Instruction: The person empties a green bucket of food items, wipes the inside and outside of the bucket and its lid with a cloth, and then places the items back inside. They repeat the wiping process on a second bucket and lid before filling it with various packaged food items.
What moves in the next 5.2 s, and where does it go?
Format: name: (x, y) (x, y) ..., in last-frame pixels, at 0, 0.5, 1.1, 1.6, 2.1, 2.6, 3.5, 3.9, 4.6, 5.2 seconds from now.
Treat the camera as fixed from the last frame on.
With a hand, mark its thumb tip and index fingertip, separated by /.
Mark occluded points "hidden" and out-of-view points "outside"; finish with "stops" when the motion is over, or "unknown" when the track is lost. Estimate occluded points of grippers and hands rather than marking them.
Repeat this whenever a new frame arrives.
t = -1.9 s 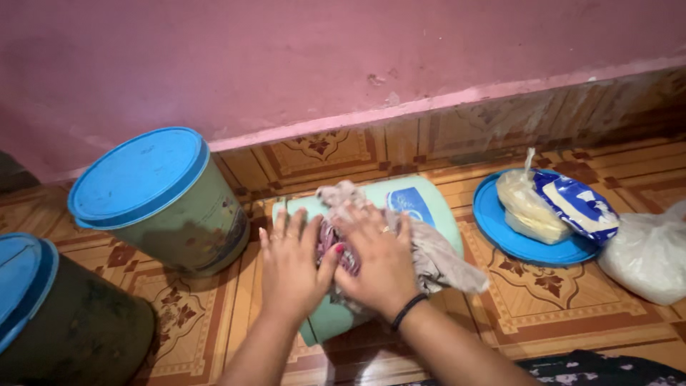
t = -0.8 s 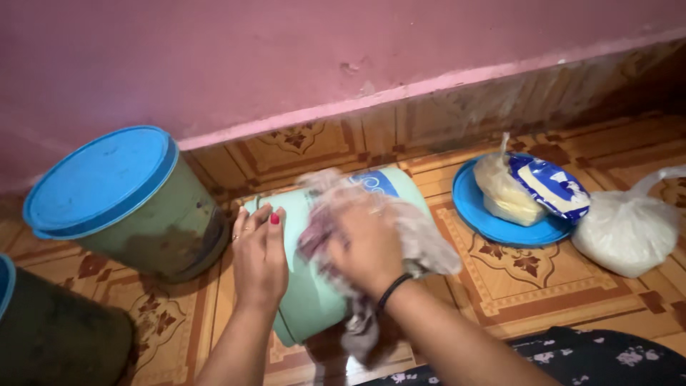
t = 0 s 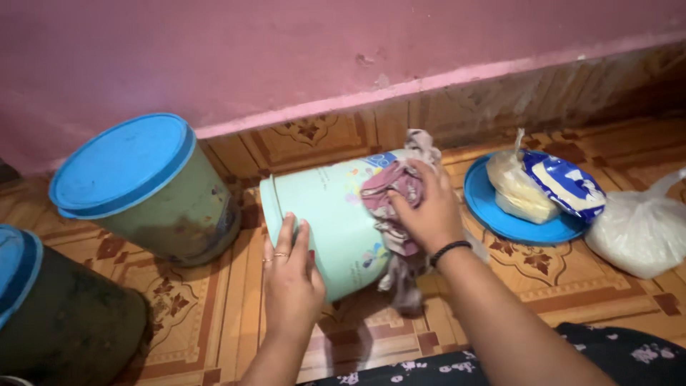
mint green plastic bucket: (343, 225) (355, 227) (342, 235) (349, 258) (351, 249) (344, 246) (345, 263) (363, 221) (355, 216) (341, 253)
pink patterned cloth: (399, 214) (388, 235) (409, 216) (414, 233) (394, 239) (408, 227) (406, 233) (384, 237) (383, 241) (398, 230)
left hand: (309, 259)/(304, 226) (287, 228)/(294, 211) (302, 246)/(279, 211) (298, 240)/(274, 215) (292, 216)/(274, 202) (299, 254)/(277, 225) (305, 243)/(295, 215) (286, 219)/(262, 194) (285, 220)/(301, 230) (300, 258)/(275, 240)
right hand: (391, 196)/(412, 163) (320, 268)/(321, 222) (410, 189)/(424, 165) (402, 191)/(418, 174) (350, 242)/(352, 210) (406, 194)/(414, 169) (399, 199)/(405, 173) (316, 275)/(312, 227) (310, 277)/(305, 231) (393, 199)/(404, 173)

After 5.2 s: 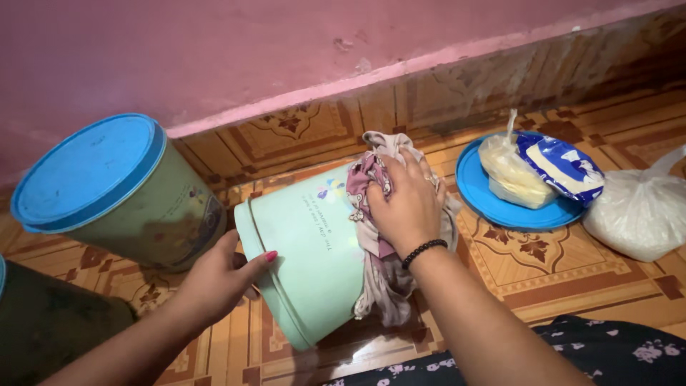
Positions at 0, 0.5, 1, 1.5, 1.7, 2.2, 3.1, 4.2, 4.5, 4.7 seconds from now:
mint green plastic bucket: (322, 247) (333, 207) (312, 222) (310, 246) (340, 221) (318, 246) (317, 239) (299, 239) (305, 231) (313, 248)
pink patterned cloth: (381, 220) (360, 228) (385, 203) (376, 218) (358, 244) (374, 221) (379, 214) (359, 240) (379, 202) (383, 205)
left hand: (275, 255)/(250, 237) (245, 218)/(239, 189) (272, 246)/(276, 252) (251, 220)/(269, 242) (250, 219)/(270, 237) (267, 235)/(278, 246) (277, 242)/(234, 218) (264, 234)/(213, 217) (266, 246)/(219, 231) (255, 227)/(233, 215)
right hand: (374, 188)/(385, 158) (294, 268)/(287, 218) (385, 179)/(407, 140) (322, 231)/(326, 188) (280, 269)/(272, 225) (358, 198)/(372, 158) (371, 188)/(391, 151) (310, 235)/(318, 189) (365, 194)/(392, 149) (371, 189)/(395, 151)

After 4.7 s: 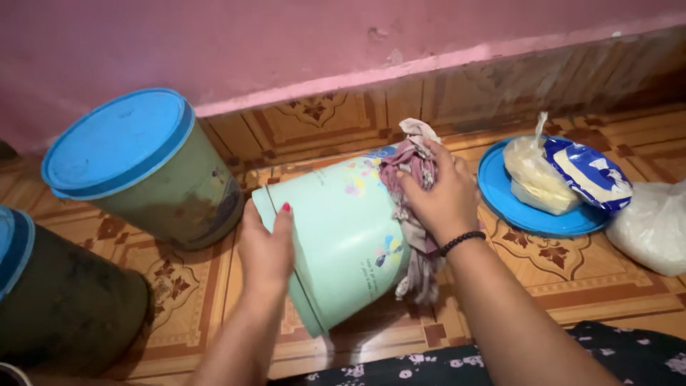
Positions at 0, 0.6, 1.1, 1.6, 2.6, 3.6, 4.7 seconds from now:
mint green plastic bucket: (338, 236) (337, 232) (336, 235) (352, 217) (278, 250) (308, 228) (350, 211)
pink patterned cloth: (411, 198) (407, 222) (405, 197) (381, 220) (374, 223) (464, 241) (325, 292)
left hand: (284, 209)/(261, 197) (287, 202)/(286, 198) (295, 215)/(294, 215) (277, 191)/(284, 201) (193, 221)/(193, 232) (219, 175)/(205, 183) (273, 165)/(260, 138)
right hand: (400, 182)/(427, 145) (325, 233)/(340, 187) (360, 208)/(382, 166) (320, 258)/(327, 206) (354, 170)/(350, 139) (474, 176)/(467, 190) (317, 275)/(306, 285)

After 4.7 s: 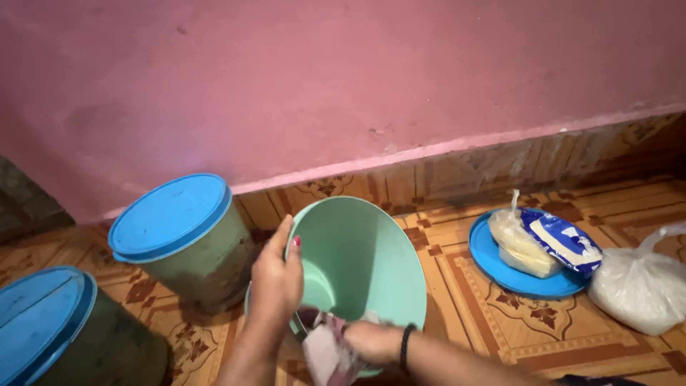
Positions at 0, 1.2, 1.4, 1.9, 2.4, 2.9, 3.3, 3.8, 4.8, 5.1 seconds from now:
mint green plastic bucket: (352, 277) (299, 243) (304, 242) (320, 253) (345, 254) (385, 225) (422, 196) (419, 189) stops
pink patterned cloth: (332, 348) (322, 256) (318, 257) (317, 337) (373, 316) (528, 290) (486, 309) (496, 314) (365, 318) (365, 318)
blue and white food packet: (562, 241) (562, 241) (562, 241) (562, 241) (562, 241) (562, 241) (562, 241) (562, 241) (538, 288) (536, 283)
left hand: (295, 241)/(286, 221) (302, 256)/(300, 223) (297, 253)/(297, 223) (299, 247)/(296, 220) (290, 240)/(273, 222) (336, 239)/(308, 239) (403, 233)/(370, 223) (414, 236)/(372, 201) (418, 256)/(393, 219) (452, 290)/(455, 278)
right hand: (326, 332)/(316, 343) (298, 287)/(294, 296) (293, 294)/(288, 304) (293, 320)/(286, 336) (395, 336)/(376, 304) (498, 282)/(506, 272) (479, 319)/(490, 296) (490, 315)/(500, 308) (535, 312)/(565, 293) (544, 301)/(572, 304)

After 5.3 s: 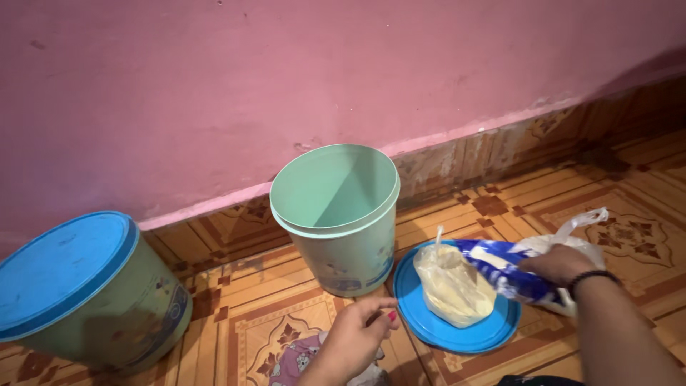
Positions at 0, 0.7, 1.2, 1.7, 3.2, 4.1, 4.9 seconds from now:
mint green plastic bucket: (338, 217) (338, 217) (338, 217) (338, 217) (489, 170) (485, 175) (485, 175)
round blue lid: (456, 300) (456, 300) (456, 300) (456, 300) (456, 300) (456, 300) (406, 286)
clear bag of yellow flour: (454, 284) (460, 277) (425, 285) (359, 362) (386, 357) (479, 315) (497, 273)
blue and white food packet: (512, 273) (531, 317) stops
left hand: (391, 319)/(397, 307) (387, 332)/(395, 323) (396, 337)/(368, 297) (348, 325)/(351, 320) (379, 331)/(382, 322) (459, 294)/(440, 265) (371, 299)/(366, 292)
right hand: (521, 269)/(542, 270) (434, 280)/(410, 247) (436, 262)/(426, 257) (335, 286)/(334, 255) (488, 192)/(509, 175) (476, 281)/(475, 279) (514, 262)/(520, 259)

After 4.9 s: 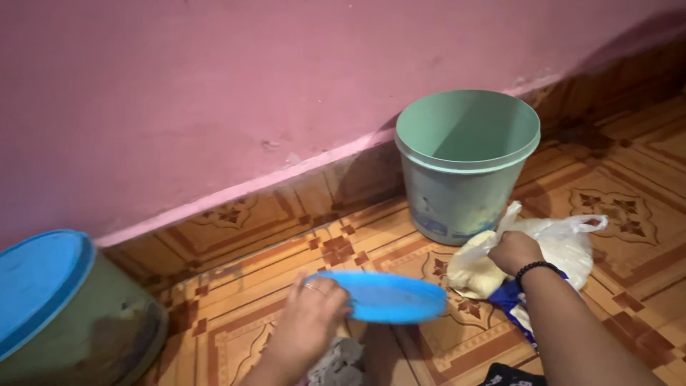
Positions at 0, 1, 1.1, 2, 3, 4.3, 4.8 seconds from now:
pink patterned cloth: (338, 365) outside outside outside outside outside outside
round blue lid: (377, 297) outside (211, 376) (272, 349) outside (248, 380) outside
clear bag of yellow flour: (477, 266) (438, 284) stops
left hand: (346, 309)/(341, 302) outside outside (221, 360)/(252, 349) (212, 373)/outside outside outside/(257, 350)
right hand: (493, 252)/(500, 248) (328, 381)/(329, 363) (325, 358)/(335, 335) (243, 354)/(244, 301) (263, 325)/(263, 280) (322, 254)/(321, 242) (277, 298)/(281, 264)

